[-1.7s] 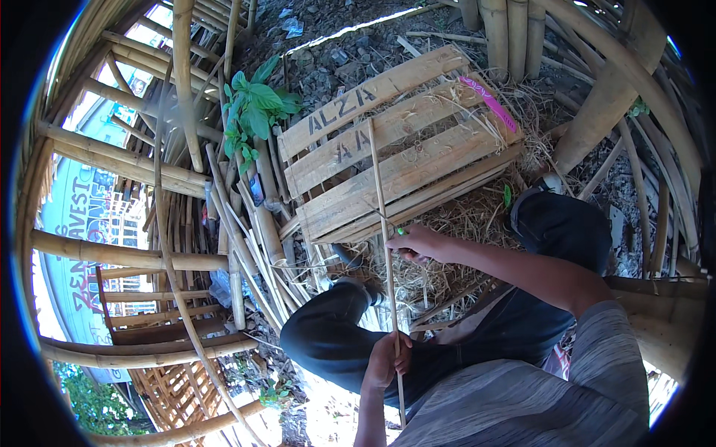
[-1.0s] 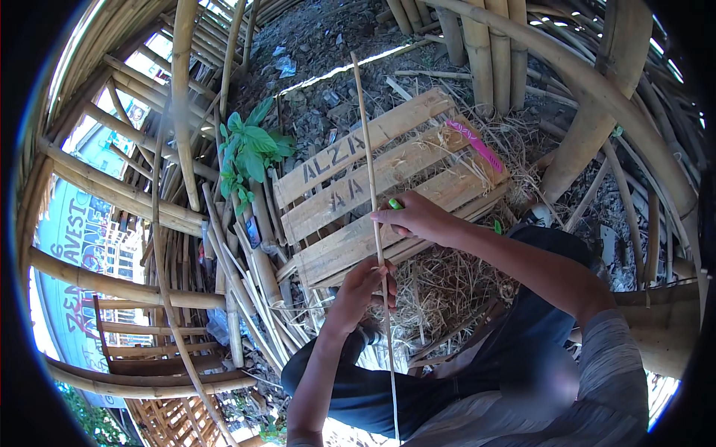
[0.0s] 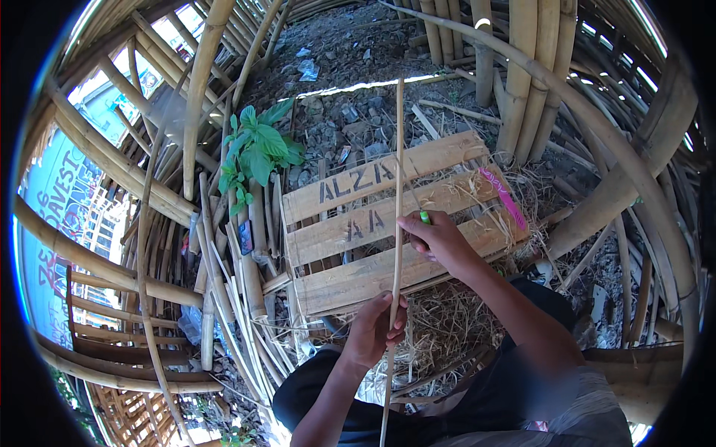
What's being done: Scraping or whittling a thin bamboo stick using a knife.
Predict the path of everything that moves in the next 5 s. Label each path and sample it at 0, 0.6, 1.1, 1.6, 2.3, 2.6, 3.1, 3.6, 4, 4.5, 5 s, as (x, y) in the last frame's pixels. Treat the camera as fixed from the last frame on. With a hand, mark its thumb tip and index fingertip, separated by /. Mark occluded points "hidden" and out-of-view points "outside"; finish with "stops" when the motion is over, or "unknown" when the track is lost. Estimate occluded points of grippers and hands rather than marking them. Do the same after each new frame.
thin bamboo stick: (398, 263) (386, 274) (380, 279) (392, 288) (390, 293) (398, 295) (397, 297) (399, 291) (401, 290) (428, 306) (402, 280)
green-handled knife: (422, 211) (388, 257) (382, 291) (409, 233) (395, 283) (432, 204) (418, 225) (448, 188) (403, 288) (481, 170) (425, 248)
left hand: (386, 295)/(405, 303) (377, 290)/(397, 304) (381, 294)/(388, 312) (391, 299)/(393, 317) (391, 309)/(389, 326) (394, 322)/(393, 335) (394, 319)/(389, 330) (396, 320)/(392, 333) (394, 313)/(391, 335) (414, 324)/(411, 343) (388, 310)/(386, 338)
right hand: (402, 221)/(409, 241) (383, 269)/(397, 279) (402, 294)/(411, 288) (421, 238)/(428, 237) (415, 275)/(422, 271) (433, 225)/(445, 229) (427, 241)/(438, 241) (454, 199)/(463, 205) (423, 281)/(427, 274) (477, 186)/(482, 192) (441, 250)/(446, 245)

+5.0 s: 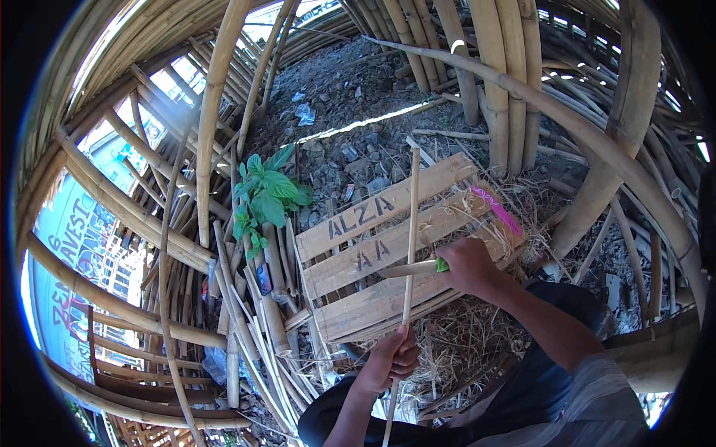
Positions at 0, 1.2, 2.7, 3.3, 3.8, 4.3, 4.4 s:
thin bamboo stick: (408, 297) (407, 303) (407, 300) (425, 305) (421, 304) (402, 299) (402, 300)
green-handled knife: (427, 267) (430, 257) (405, 317) (459, 205) (453, 214) (412, 326) (411, 333)
left hand: (400, 325)/(401, 350) (410, 338)/(407, 350) (409, 339)/(406, 355) (417, 339)/(416, 360) (409, 341)/(407, 368) (395, 333)/(398, 360) (396, 333)/(398, 359)
right hand: (442, 267)/(446, 262) (437, 266)/(444, 261) (424, 308)/(433, 302) (460, 223)/(468, 227) (450, 230)/(461, 235) (429, 299)/(438, 292) (429, 305)/(438, 297)

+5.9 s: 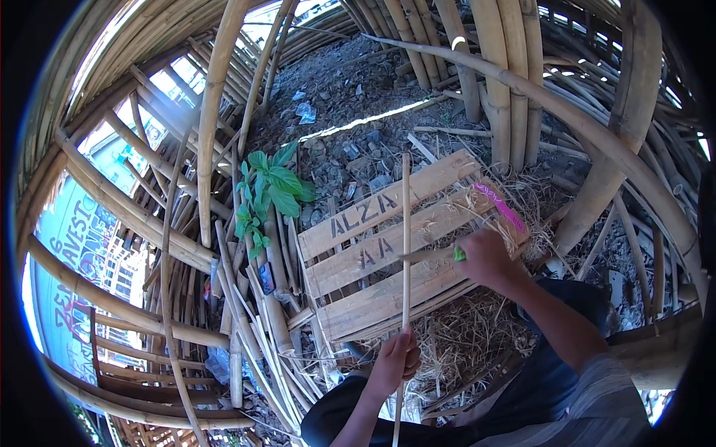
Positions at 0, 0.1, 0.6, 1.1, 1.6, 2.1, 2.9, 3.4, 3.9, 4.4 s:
thin bamboo stick: (406, 299) (410, 301) (434, 312) (408, 307) (416, 307) (408, 303) (416, 302) (415, 303) (424, 303) (426, 298)
green-handled knife: (446, 255) (434, 282) (455, 227) (421, 294) (439, 239) (423, 269) (427, 265) (414, 314) (428, 295) (424, 297)
left hand: (406, 329)/(407, 352) (411, 326)/(411, 348) (433, 340)/(425, 353) (404, 325)/(410, 340) (417, 335)/(414, 348) (413, 334)/(410, 346) (416, 340)/(415, 353) (416, 339)/(411, 350) (424, 340)/(417, 349) (427, 336)/(421, 344)
right hand: (456, 255)/(461, 249) (446, 279)/(450, 271) (462, 233)/(472, 231) (428, 299)/(436, 292) (438, 256)/(448, 260) (436, 280)/(445, 279) (441, 269)/(451, 268) (434, 300)/(447, 296) (443, 287)/(452, 280) (438, 292)/(449, 285)

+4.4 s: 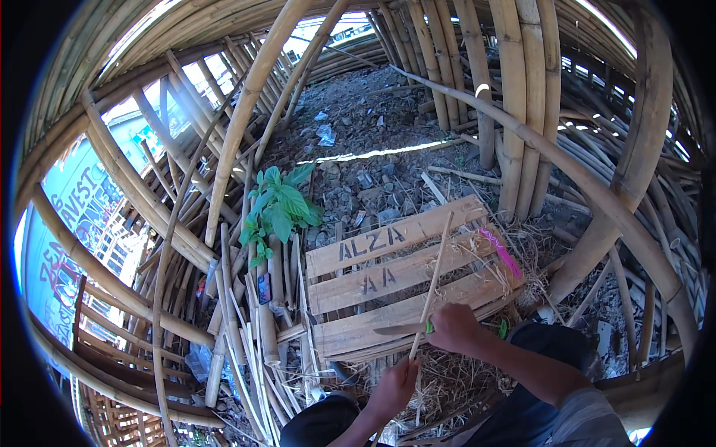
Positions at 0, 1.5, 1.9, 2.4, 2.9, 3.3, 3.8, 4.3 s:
green-handled knife: (418, 329) (439, 288) (419, 327) (416, 328) (428, 311) (417, 327) (431, 306) (418, 317)
right hand: (431, 325)/(443, 320) (450, 301)/(460, 298) (437, 317)/(447, 313) (430, 329)/(441, 327) (434, 316)/(446, 315) (428, 322)/(441, 320) (439, 316)/(451, 315) (431, 323)/(441, 319)

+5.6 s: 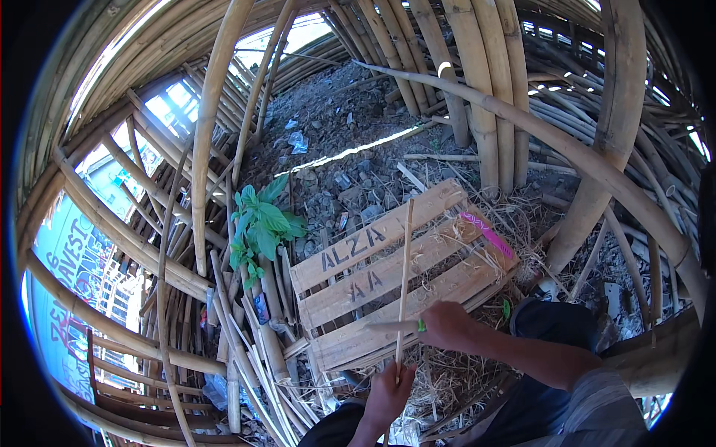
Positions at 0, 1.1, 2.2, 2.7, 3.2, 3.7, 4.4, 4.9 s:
thin bamboo stick: (401, 323) (415, 320) (401, 316) (402, 319) (403, 320) (400, 322) (402, 323) (406, 321)
green-handled knife: (411, 326) (453, 227) (419, 308) (423, 290) (419, 305) (413, 321) (419, 266) (431, 246)
right hand: (421, 327)/(432, 320) (449, 250)/(461, 251) (426, 311)/(439, 307) (430, 304)/(441, 298) (428, 308)/(439, 304) (422, 324)/(434, 317) (425, 283)/(439, 282) (437, 265)/(448, 265)

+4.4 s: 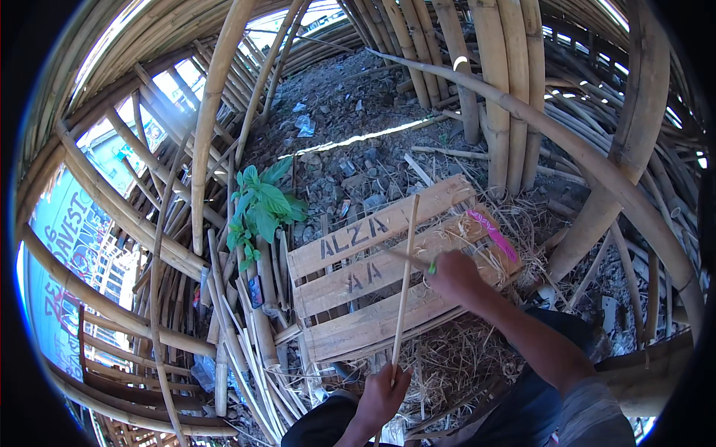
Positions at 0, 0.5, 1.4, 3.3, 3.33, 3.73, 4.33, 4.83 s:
thin bamboo stick: (401, 321) (404, 320) (449, 329) (425, 351) (424, 349) (411, 344) (407, 346) (419, 346)
green-handled knife: (422, 264) (436, 245) (463, 222) (450, 255) (448, 258) (449, 258) (412, 336) (438, 273)
left hand: (411, 370)/(397, 382) (413, 372)/(398, 382) (421, 385)/(415, 404) (422, 352)/(424, 370) (423, 353)/(425, 370) (408, 344)/(416, 361) (412, 346)/(411, 357) (413, 346)/(414, 372)
right hand: (427, 282)/(441, 282) (440, 264)/(451, 266) (471, 230)/(478, 229) (453, 262)/(463, 263) (453, 264)/(463, 265) (437, 270)/(452, 278) (420, 338)/(427, 330) (439, 278)/(452, 283)

